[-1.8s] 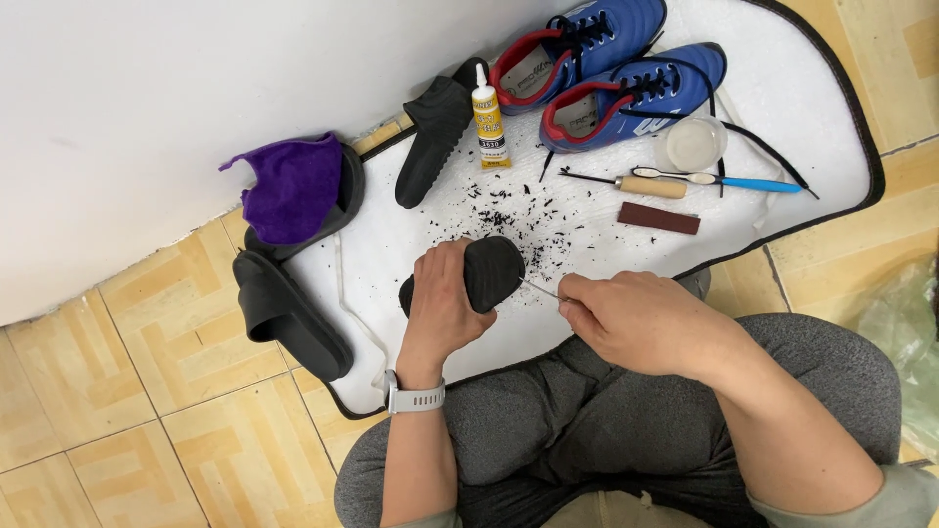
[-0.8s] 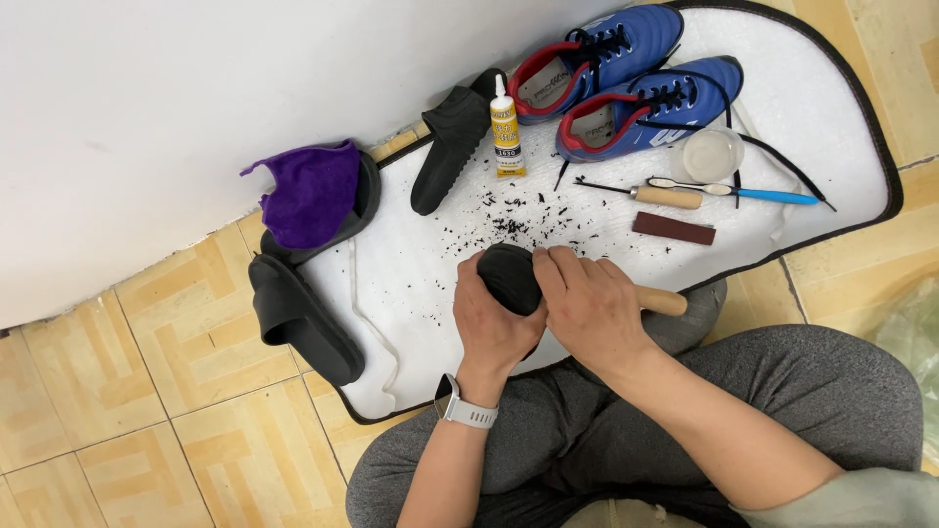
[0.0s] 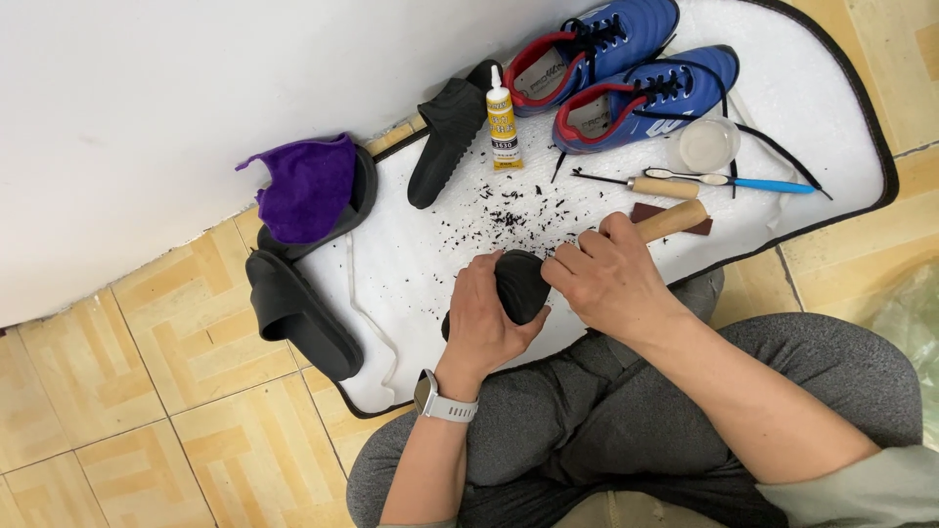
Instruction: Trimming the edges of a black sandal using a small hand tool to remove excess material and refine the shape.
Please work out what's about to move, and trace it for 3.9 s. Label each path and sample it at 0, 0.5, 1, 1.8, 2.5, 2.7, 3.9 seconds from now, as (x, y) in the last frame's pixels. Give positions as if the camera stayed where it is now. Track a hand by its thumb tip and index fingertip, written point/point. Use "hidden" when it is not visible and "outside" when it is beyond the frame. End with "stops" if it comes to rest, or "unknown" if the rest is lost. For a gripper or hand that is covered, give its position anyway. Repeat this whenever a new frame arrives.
wooden-handled trimming tool: (656, 226) (666, 232) (659, 224) (699, 304) (714, 280) (704, 276) (679, 278)
right hand: (574, 253)/(566, 272) (576, 262)/(567, 272) (574, 260)/(571, 276) (587, 298)/(581, 291) (585, 280)/(582, 294) (585, 282)/(576, 296) (572, 276)/(568, 289)

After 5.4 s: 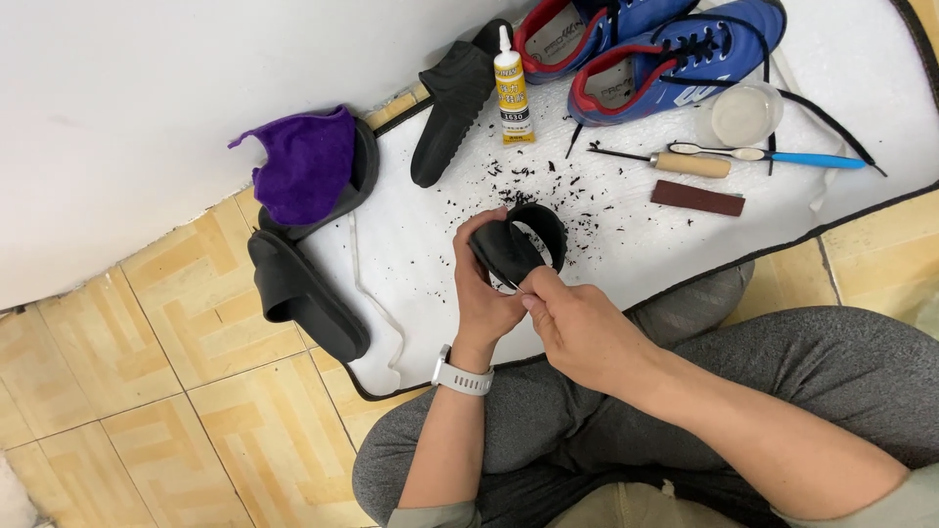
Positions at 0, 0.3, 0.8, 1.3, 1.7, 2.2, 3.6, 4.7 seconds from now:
black slide sandal: (516, 248) (516, 249) (499, 247) (498, 250) (497, 250) (494, 247) (481, 256) (504, 261)
wooden-handled trimming tool: hidden hidden (517, 300) (503, 290) (503, 287) (520, 299) hidden hidden
left hand: (546, 270)/(488, 218) (547, 266)/(487, 229) (543, 266)/(471, 218) (543, 254)/(481, 228) (541, 259)/(471, 228) (538, 254)/(470, 227) (519, 233)/(457, 253) (530, 255)/(476, 240)
right hand: (533, 296)/(529, 307) (529, 297)/(529, 310) (537, 314)/(531, 324) (526, 304)/(522, 317) (526, 294)/(511, 315) (545, 308)/(529, 335) (526, 317)/(546, 347) (566, 303)/(572, 336)

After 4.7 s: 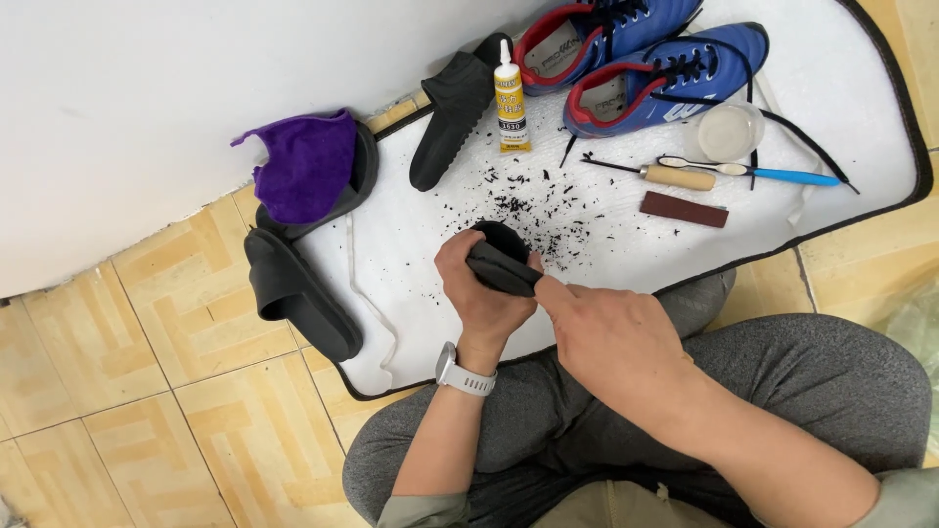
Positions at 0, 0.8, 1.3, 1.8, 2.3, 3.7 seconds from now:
black slide sandal: (500, 260) (478, 253) (498, 260) (495, 261) (504, 262) (508, 256)
wooden-handled trimming tool: hidden (500, 302) (503, 290) (507, 290) (516, 285) (515, 282)
left hand: (526, 255)/(475, 238) (525, 263)/(451, 218) (552, 283)/(481, 231) (549, 271)/(479, 236) (547, 268)/(484, 237) (551, 275)/(487, 221)
right hand: (559, 300)/(564, 332) (527, 310)/(523, 312) (522, 304)/(526, 297) (525, 306)/(531, 301) (531, 303)/(536, 296) (529, 295)/(531, 304)

